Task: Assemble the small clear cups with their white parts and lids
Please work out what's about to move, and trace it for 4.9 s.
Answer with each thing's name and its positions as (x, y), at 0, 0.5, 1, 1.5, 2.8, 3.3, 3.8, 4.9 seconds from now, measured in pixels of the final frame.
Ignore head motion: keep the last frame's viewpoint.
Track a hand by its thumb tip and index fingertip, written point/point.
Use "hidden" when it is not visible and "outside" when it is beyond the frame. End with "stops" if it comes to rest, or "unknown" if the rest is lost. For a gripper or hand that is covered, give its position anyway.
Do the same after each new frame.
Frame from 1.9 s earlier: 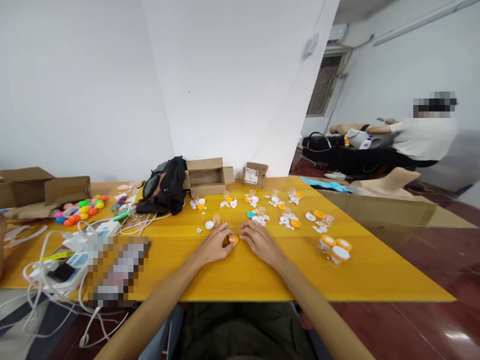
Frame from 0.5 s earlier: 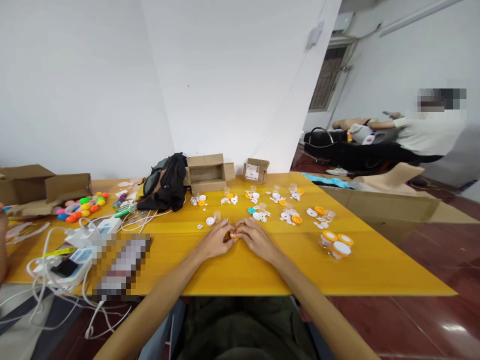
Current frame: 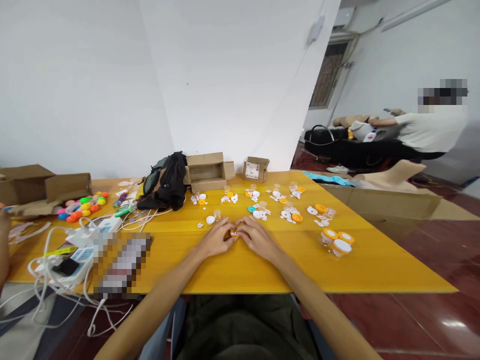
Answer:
left hand: (234, 237)/(236, 235) (234, 237)/(237, 234) (222, 234)/(230, 225) (211, 229)/(213, 235) (232, 229)/(234, 235) stops

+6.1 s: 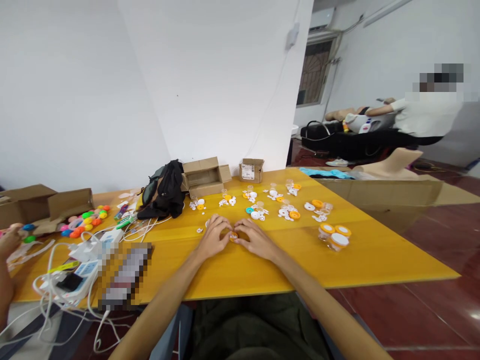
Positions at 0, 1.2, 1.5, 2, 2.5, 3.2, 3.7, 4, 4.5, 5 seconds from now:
round white lid: (208, 223) (208, 223) (209, 226) (226, 231) (230, 233) stops
left hand: (229, 232)/(232, 234) (210, 231)/(210, 221) (210, 227)/(211, 227) (226, 234)/(229, 231) (231, 237)/(234, 234) stops

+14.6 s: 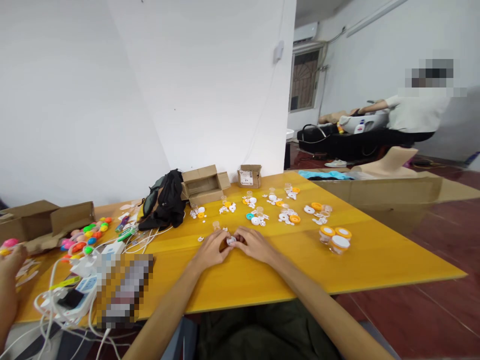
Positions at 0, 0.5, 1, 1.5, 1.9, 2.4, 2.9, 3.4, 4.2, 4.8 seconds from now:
left hand: (231, 246)/(232, 243) (231, 246)/(234, 238) (231, 246)/(232, 240) (228, 247)/(231, 240) (229, 246)/(232, 240) (229, 245)/(232, 242) (229, 245)/(233, 242) (232, 244)/(232, 244) (230, 245)/(233, 243) (200, 230)/(203, 229)

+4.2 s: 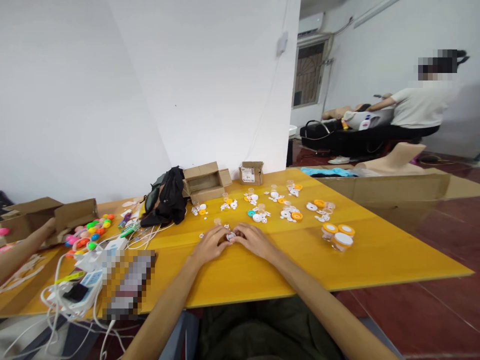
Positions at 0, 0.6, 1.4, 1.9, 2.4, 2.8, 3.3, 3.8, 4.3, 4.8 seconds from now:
small white figure piece: (202, 235) (202, 228) (211, 235) (220, 229) stops
left hand: (231, 241)/(234, 239) (201, 227)/(205, 226) (212, 237)/(214, 236) (224, 231)/(221, 227) (226, 229)/(222, 225) stops
right hand: (232, 237)/(231, 238) (236, 230)/(231, 234) (229, 231)/(228, 233) (225, 229)/(226, 229) stops

